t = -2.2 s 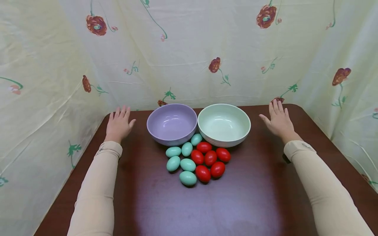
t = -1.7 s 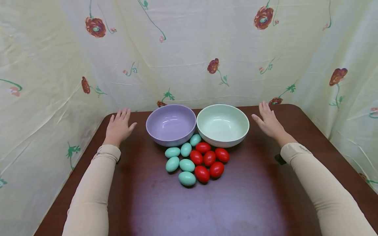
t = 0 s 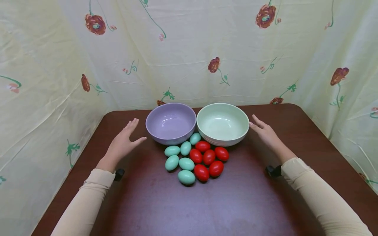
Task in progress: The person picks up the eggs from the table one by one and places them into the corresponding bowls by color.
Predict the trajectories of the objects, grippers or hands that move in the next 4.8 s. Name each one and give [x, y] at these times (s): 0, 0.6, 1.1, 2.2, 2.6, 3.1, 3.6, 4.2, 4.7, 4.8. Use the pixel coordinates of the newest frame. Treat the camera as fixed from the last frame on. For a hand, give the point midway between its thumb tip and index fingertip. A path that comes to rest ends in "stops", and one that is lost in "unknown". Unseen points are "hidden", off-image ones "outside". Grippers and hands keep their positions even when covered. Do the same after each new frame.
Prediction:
left hand: [140, 128] [146, 139] [156, 150] [168, 159] [170, 161] stops
right hand: [251, 118] [249, 122] [249, 123] stops

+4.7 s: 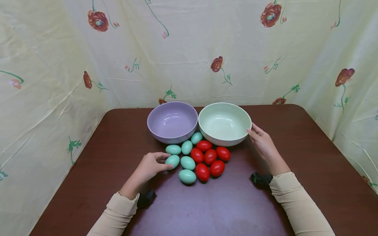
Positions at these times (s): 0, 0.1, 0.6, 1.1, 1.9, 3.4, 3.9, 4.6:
mint green egg: [172, 162] [172, 161] [171, 157] [171, 151] [170, 136] [172, 120] [173, 118] [176, 116]
left hand: [172, 162] [171, 162] [169, 157] [170, 151] [169, 136] [171, 120] [172, 118] [176, 116]

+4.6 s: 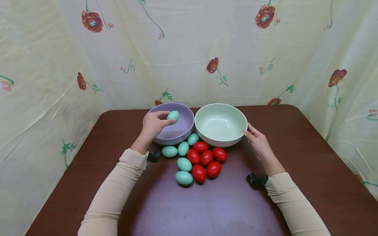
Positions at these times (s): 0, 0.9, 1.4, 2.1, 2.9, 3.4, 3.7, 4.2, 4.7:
mint green egg: [172, 117] [180, 121] [181, 123] [181, 126] [181, 127] stops
left hand: [172, 117] [179, 120] [180, 122] [181, 125] [181, 127] stops

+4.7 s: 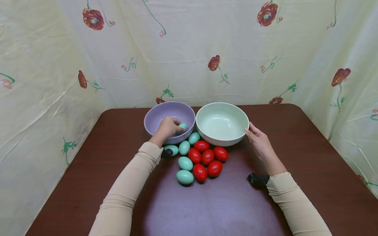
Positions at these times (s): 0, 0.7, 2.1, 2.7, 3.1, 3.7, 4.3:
left hand: [182, 128] [181, 123] [176, 141] [181, 155] [184, 163] [184, 170] [184, 174]

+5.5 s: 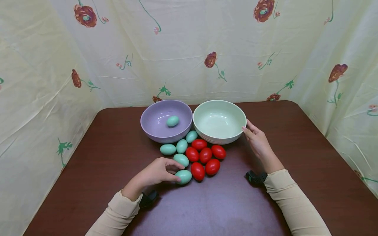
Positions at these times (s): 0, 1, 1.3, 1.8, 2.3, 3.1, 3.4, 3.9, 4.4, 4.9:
mint green egg: [183, 177] [184, 178] [184, 178] [183, 177] [183, 177] [183, 174] [182, 172] [182, 163] [180, 149] [178, 140]
left hand: [181, 177] [183, 180] [183, 180] [182, 179] [181, 177] [181, 175] [181, 172] [180, 164] [177, 151] [176, 140]

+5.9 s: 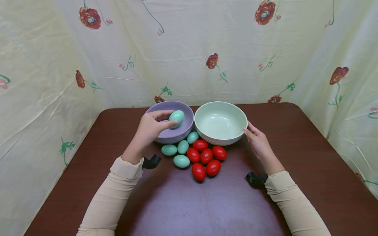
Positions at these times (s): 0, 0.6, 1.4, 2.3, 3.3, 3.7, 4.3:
mint green egg: [176, 119] [174, 113] [171, 107] [169, 110] [169, 116] [169, 116] [170, 119]
left hand: [175, 117] [173, 112] [169, 105] [168, 108] [167, 114] [166, 115] [168, 117]

